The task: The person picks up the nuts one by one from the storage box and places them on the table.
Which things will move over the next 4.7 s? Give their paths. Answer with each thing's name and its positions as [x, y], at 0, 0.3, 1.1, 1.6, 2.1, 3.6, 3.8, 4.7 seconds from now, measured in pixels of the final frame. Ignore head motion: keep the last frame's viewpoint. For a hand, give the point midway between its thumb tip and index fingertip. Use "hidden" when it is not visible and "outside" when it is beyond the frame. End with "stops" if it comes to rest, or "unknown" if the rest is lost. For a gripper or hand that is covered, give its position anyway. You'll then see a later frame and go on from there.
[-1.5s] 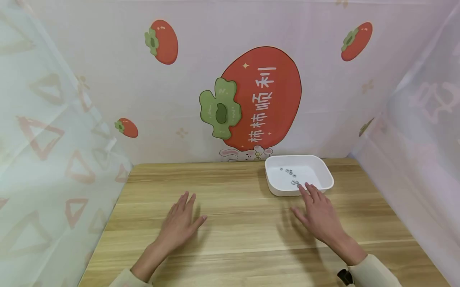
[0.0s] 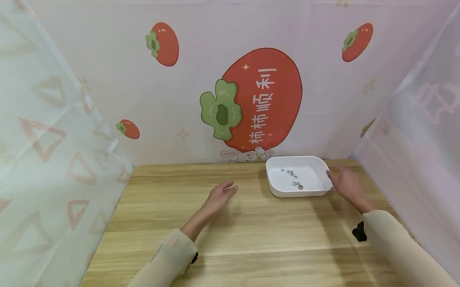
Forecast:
white plastic storage box: [299, 175] [299, 175] [299, 175] [299, 175] [300, 176] [299, 175] [299, 175] [286, 180]
left hand: [232, 184] [238, 180] [256, 174] [263, 174] [268, 174] [270, 176] [270, 176] [254, 181]
right hand: [330, 170] [328, 172] [328, 170] [329, 173] [327, 175] [328, 175] [328, 175] [316, 182]

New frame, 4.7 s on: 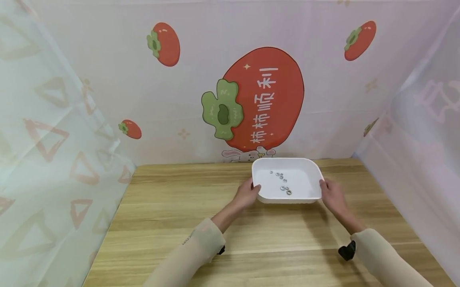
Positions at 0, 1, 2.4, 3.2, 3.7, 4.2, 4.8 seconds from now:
white plastic storage box: [287, 180] [263, 196] [248, 215] stops
left hand: [256, 180] [229, 200] [214, 220] [212, 221] [210, 218] [207, 207] [214, 205]
right hand: [318, 181] [293, 198] [278, 216] [277, 216] [278, 212] [277, 208] [269, 211]

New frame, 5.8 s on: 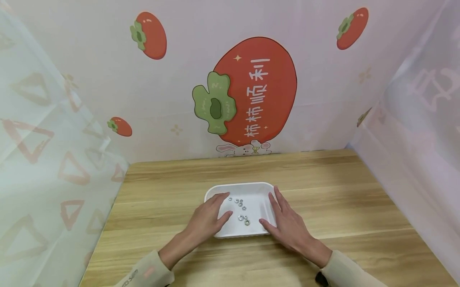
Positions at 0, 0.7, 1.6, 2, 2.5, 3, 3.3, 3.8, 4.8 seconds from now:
left hand: [227, 204] [235, 209] [237, 216] [234, 221] [235, 222] [238, 220] [238, 220] [238, 220] [234, 221]

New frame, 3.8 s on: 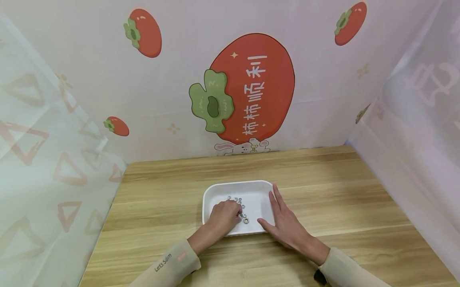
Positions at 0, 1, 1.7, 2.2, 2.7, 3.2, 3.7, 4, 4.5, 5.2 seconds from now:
silver metal nut: [240, 215] [241, 215] [238, 211] [235, 205] [228, 200] [222, 199] [211, 198] [200, 196] [180, 192] [158, 189]
left hand: [237, 219] [233, 220] [234, 214] [231, 209] [225, 204] [219, 202] [208, 201] [197, 199] [177, 194] [155, 191]

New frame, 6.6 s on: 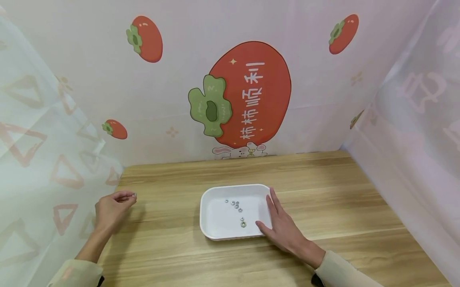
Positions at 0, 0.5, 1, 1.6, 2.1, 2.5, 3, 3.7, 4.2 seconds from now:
silver metal nut: [134, 195] [134, 202] [133, 206] [133, 208] [132, 208] [133, 208] hidden hidden hidden
left hand: [130, 197] [128, 205] [125, 208] [125, 211] [125, 210] [125, 211] [125, 205] [140, 199] [154, 195]

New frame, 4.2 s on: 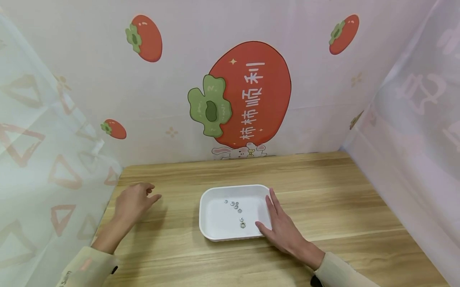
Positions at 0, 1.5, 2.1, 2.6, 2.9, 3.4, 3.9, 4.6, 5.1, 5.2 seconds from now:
left hand: [153, 195] [197, 197] [214, 203] [225, 210] [228, 213] [231, 218] [235, 225] [239, 228] stops

